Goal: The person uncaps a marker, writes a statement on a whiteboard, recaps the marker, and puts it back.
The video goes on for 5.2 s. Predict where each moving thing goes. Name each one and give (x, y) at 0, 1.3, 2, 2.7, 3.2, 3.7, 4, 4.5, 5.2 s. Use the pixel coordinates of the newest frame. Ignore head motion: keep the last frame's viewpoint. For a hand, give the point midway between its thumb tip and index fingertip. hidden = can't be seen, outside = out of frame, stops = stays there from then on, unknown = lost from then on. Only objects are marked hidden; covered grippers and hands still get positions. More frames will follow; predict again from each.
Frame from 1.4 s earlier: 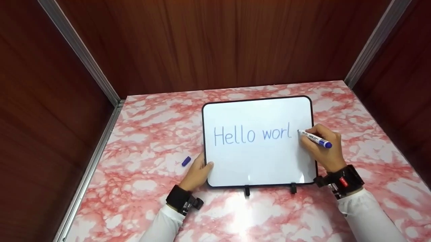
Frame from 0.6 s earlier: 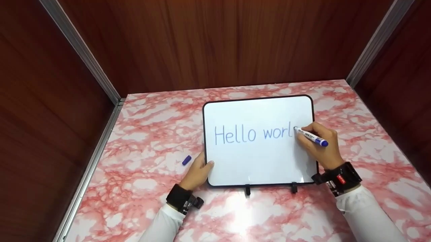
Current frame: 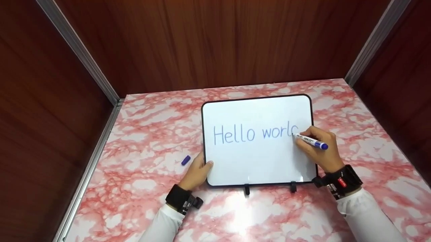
white marker with blue end: (311, 141) (316, 141) (317, 133) (315, 130) (315, 133) (315, 137) (315, 140) (315, 142) (322, 134)
right hand: (302, 137) (307, 136) (309, 128) (306, 123) (307, 128) (307, 132) (307, 135) (307, 138) (313, 127)

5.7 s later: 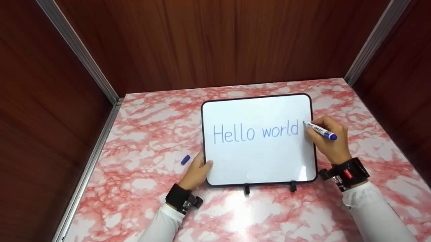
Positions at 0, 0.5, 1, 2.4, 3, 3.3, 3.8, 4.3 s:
white marker with blue end: (321, 131) (321, 136) (321, 138) (320, 142) (320, 142) (320, 142) (319, 145) (305, 158)
right hand: (312, 124) (312, 129) (312, 132) (313, 136) (313, 137) (312, 136) (311, 139) (296, 152)

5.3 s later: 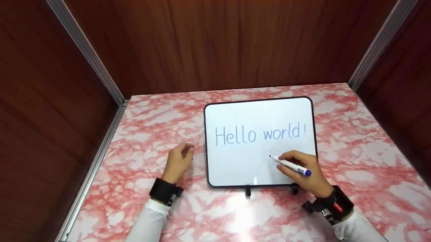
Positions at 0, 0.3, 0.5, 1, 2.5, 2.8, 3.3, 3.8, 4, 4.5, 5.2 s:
white marker with blue end: (291, 165) (288, 167) (287, 168) (284, 170) (277, 167) (276, 169) (273, 172) (272, 173) (271, 174) (272, 177) (272, 179)
blue marker cap: (189, 159) (189, 159) (189, 158) (189, 158) (240, 165) (245, 168) (248, 171) (250, 173) (252, 173) (253, 176) (255, 178)
left hand: (198, 146) (194, 151) (194, 155) (192, 159) (246, 164) (251, 167) (254, 171) (256, 172) stops
right hand: (282, 162) (281, 162) (281, 164) (279, 167) (279, 167) (278, 169) (275, 172) (272, 172) (270, 172) (268, 176) (269, 179)

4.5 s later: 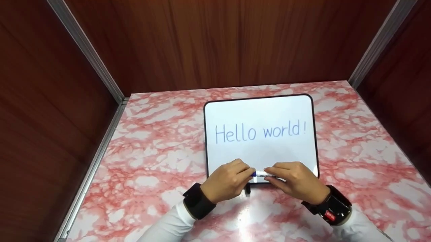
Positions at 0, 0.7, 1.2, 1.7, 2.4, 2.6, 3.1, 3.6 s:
white marker with blue end: (271, 175) (272, 176) (273, 178) (275, 176) (276, 180) (277, 178) (304, 151) (345, 142)
blue marker cap: (253, 173) (255, 176) (255, 175) (257, 173) (259, 178) (259, 176) (285, 140) (335, 123)
left hand: (257, 171) (257, 172) (258, 172) (260, 170) (260, 175) (261, 172) (244, 152) (205, 140)
right hand: (268, 174) (268, 176) (271, 177) (273, 174) (274, 179) (274, 177) (304, 150) (343, 137)

